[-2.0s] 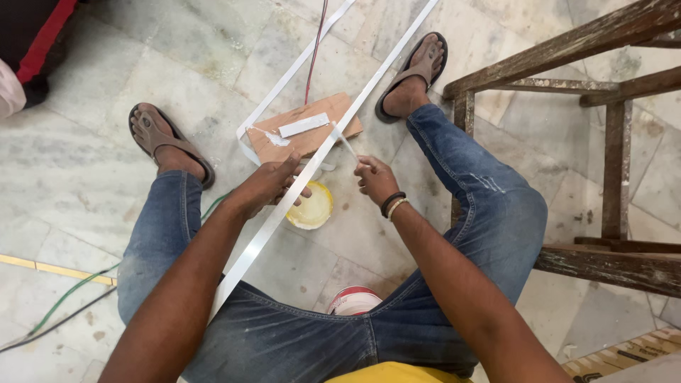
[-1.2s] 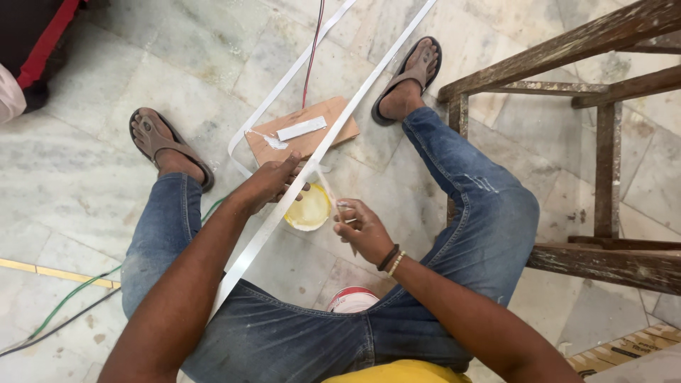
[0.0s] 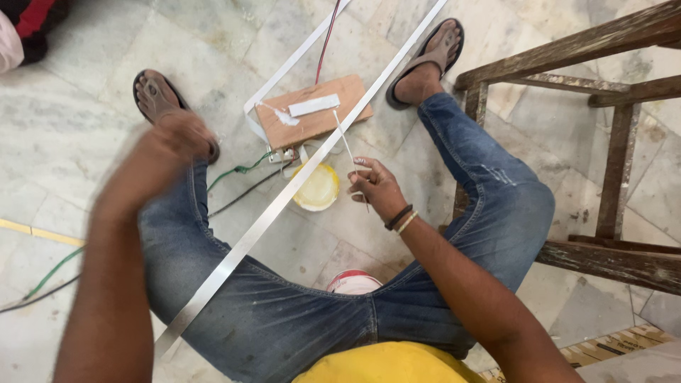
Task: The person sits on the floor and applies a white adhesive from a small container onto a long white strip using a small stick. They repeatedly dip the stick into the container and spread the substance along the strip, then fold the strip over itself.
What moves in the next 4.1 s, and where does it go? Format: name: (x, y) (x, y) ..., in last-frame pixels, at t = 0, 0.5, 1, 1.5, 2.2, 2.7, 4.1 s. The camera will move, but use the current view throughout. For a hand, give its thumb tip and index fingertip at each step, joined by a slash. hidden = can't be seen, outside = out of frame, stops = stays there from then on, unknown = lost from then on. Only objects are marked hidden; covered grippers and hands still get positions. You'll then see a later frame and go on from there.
long white edge-banding strip: (322, 152) (315, 166) (319, 163) (329, 151) (315, 143) (308, 152) (303, 170)
flat glue-spreading stick: (350, 154) (339, 161) (321, 177) (367, 150) (325, 172) (321, 208) (358, 175)
left hand: (198, 132)/(203, 126) (273, 235)/(277, 212) (272, 216)/(280, 210) (278, 205)/(288, 197) (275, 198)/(282, 192) (271, 193)/(280, 187) (269, 188)/(274, 183)
right hand: (354, 179)/(355, 164) (347, 182)/(345, 171) (322, 200)/(327, 182) (374, 171)/(372, 157) (334, 177)/(327, 174) (334, 240)/(331, 218) (365, 197)/(362, 184)

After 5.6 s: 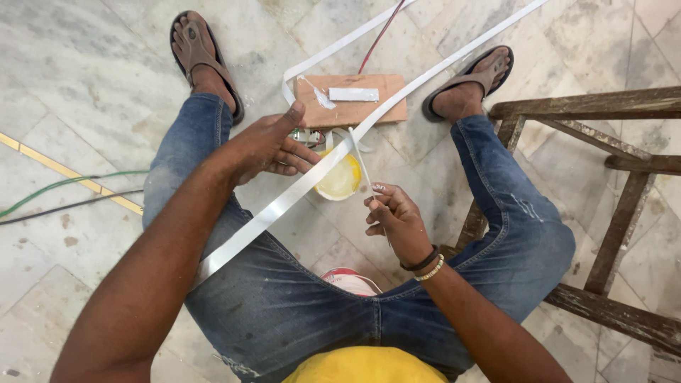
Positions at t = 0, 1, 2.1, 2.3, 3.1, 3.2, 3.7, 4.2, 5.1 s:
long white edge-banding strip: (340, 151) (339, 157) (340, 166) (337, 161) (334, 164) (332, 167) (337, 161) (327, 168) (331, 159)
flat glue-spreading stick: (366, 179) (382, 177) (326, 182) (332, 229) (334, 199) (315, 200) (338, 223) (348, 191) (344, 216)
left hand: (298, 101)/(307, 128) (293, 108)/(300, 134) (291, 229)/(281, 212) (292, 223)/(284, 206) (274, 230)/(269, 209) (275, 230)/(270, 209) (278, 237)/(264, 202) (247, 251)/(238, 224) (286, 214)/(274, 195)
right hand: (373, 204)/(371, 189) (390, 203)/(388, 186) (331, 226)/(336, 205) (340, 268)/(344, 242) (343, 219)/(339, 207) (329, 231)/(326, 215) (346, 258)/(348, 237) (350, 203)/(350, 195) (351, 250)/(351, 231)

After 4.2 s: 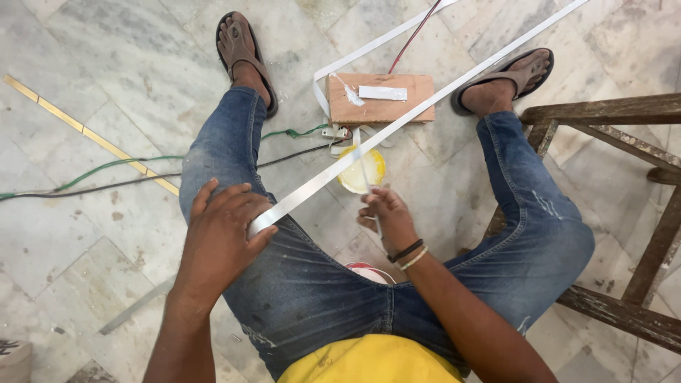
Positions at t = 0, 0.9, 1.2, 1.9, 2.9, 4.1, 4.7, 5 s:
long white edge-banding strip: (353, 156) (358, 149) (359, 149) (360, 144) (366, 150) (343, 163) (300, 131) (307, 138)
flat glue-spreading stick: (369, 186) (365, 207) (405, 156) (352, 169) (365, 182) (427, 168) (395, 171) (384, 172)
left hand: (274, 229)/(268, 204) (312, 197)/(302, 180) (330, 185)/(320, 167) (329, 181)/(320, 166) (294, 217)/(282, 201) (361, 173)/(340, 149) (335, 128)/(315, 103) (344, 131)/(323, 117)
right hand: (371, 198)/(371, 190) (370, 240)/(372, 222) (406, 172)/(405, 165) (354, 202)/(358, 189) (371, 199)/(369, 193) (441, 187)/(439, 177) (393, 176)/(401, 169) (382, 169)/(388, 158)

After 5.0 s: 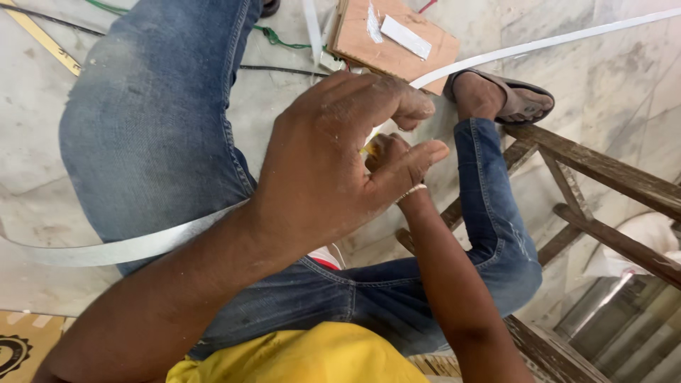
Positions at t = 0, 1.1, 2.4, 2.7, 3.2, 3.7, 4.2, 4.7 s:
long white edge-banding strip: (375, 130) (401, 153) (428, 164) (431, 170) (401, 157) (397, 155) (391, 154) (384, 154)
flat glue-spreading stick: (371, 150) (391, 174) (391, 177) (399, 210) (407, 186) (392, 182) (380, 201) (386, 219)
left hand: (443, 153)/(417, 111) (444, 139)/(425, 119) (448, 129)/(434, 104) (368, 218)/(353, 148) (344, 205)/(339, 164) (350, 196)/(347, 158) (348, 194)/(344, 155) (349, 192)/(342, 153)
right hand: (372, 146)/(382, 136) (384, 185)/(387, 166) (405, 189)/(382, 201) (408, 227)/(396, 226) (421, 202)/(384, 193) (400, 209)/(368, 197) (380, 231)/(381, 216) (405, 232)/(372, 242)

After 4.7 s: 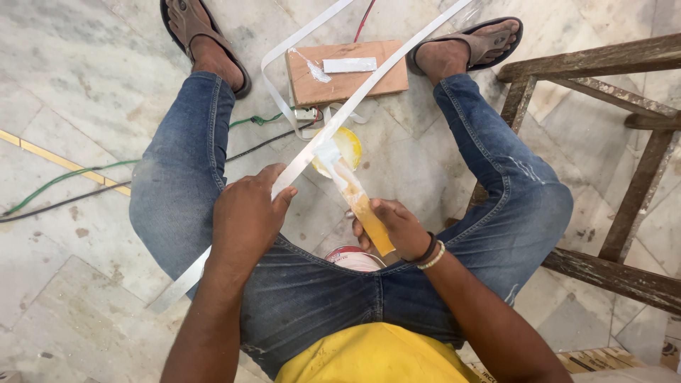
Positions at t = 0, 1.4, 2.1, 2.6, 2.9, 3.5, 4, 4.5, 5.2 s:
long white edge-banding strip: (309, 152) (308, 152) (318, 154) (316, 158) (325, 154) (322, 144) (315, 155) (310, 159) (309, 166)
flat glue-spreading stick: (358, 199) (328, 183) (364, 136) (334, 153) (332, 147) (368, 127) (331, 147) (330, 190) (341, 145)
left hand: (296, 191)/(280, 167) (298, 188)/(282, 162) (276, 218)/(246, 178) (286, 217)/(275, 197) (309, 193)/(299, 174) (292, 207)/(276, 178) (291, 203)/(282, 181) (294, 199)/(281, 173) (274, 222)/(269, 195)
right hand: (376, 201)/(359, 222) (335, 205)/(336, 195) (373, 161)/(367, 156) (347, 176)/(342, 170) (338, 176)/(336, 166) (377, 149)/(371, 147) (346, 164)/(339, 160) (344, 211)/(341, 199) (351, 160)/(345, 160)

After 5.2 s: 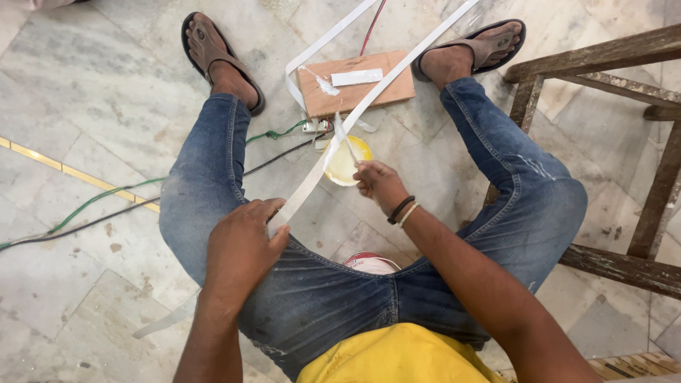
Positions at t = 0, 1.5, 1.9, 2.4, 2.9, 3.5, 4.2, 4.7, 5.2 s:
long white edge-banding strip: (316, 172) (306, 176) (303, 173) (312, 173) (310, 171) (292, 179) (298, 179) (294, 182) (288, 179)
flat glue-spreading stick: (352, 153) (331, 164) (324, 172) (378, 135) (341, 155) (317, 210) (335, 158) (301, 180) (310, 207)
left hand: (286, 227)/(280, 202) (282, 227)/(267, 215) (290, 211)/(274, 198) (290, 228)/(272, 203) (279, 223)/(269, 209) (276, 215)/(261, 200) (273, 236)/(256, 216) (274, 227)/(261, 211) (270, 214)/(257, 199)
right hand: (362, 167)/(356, 167) (347, 179)/(340, 177) (331, 200)/(330, 193) (386, 154)/(381, 152) (354, 168)/(349, 170) (332, 231)/(331, 215) (341, 175)/(339, 172) (314, 198)/(311, 189) (325, 228)/(325, 215)

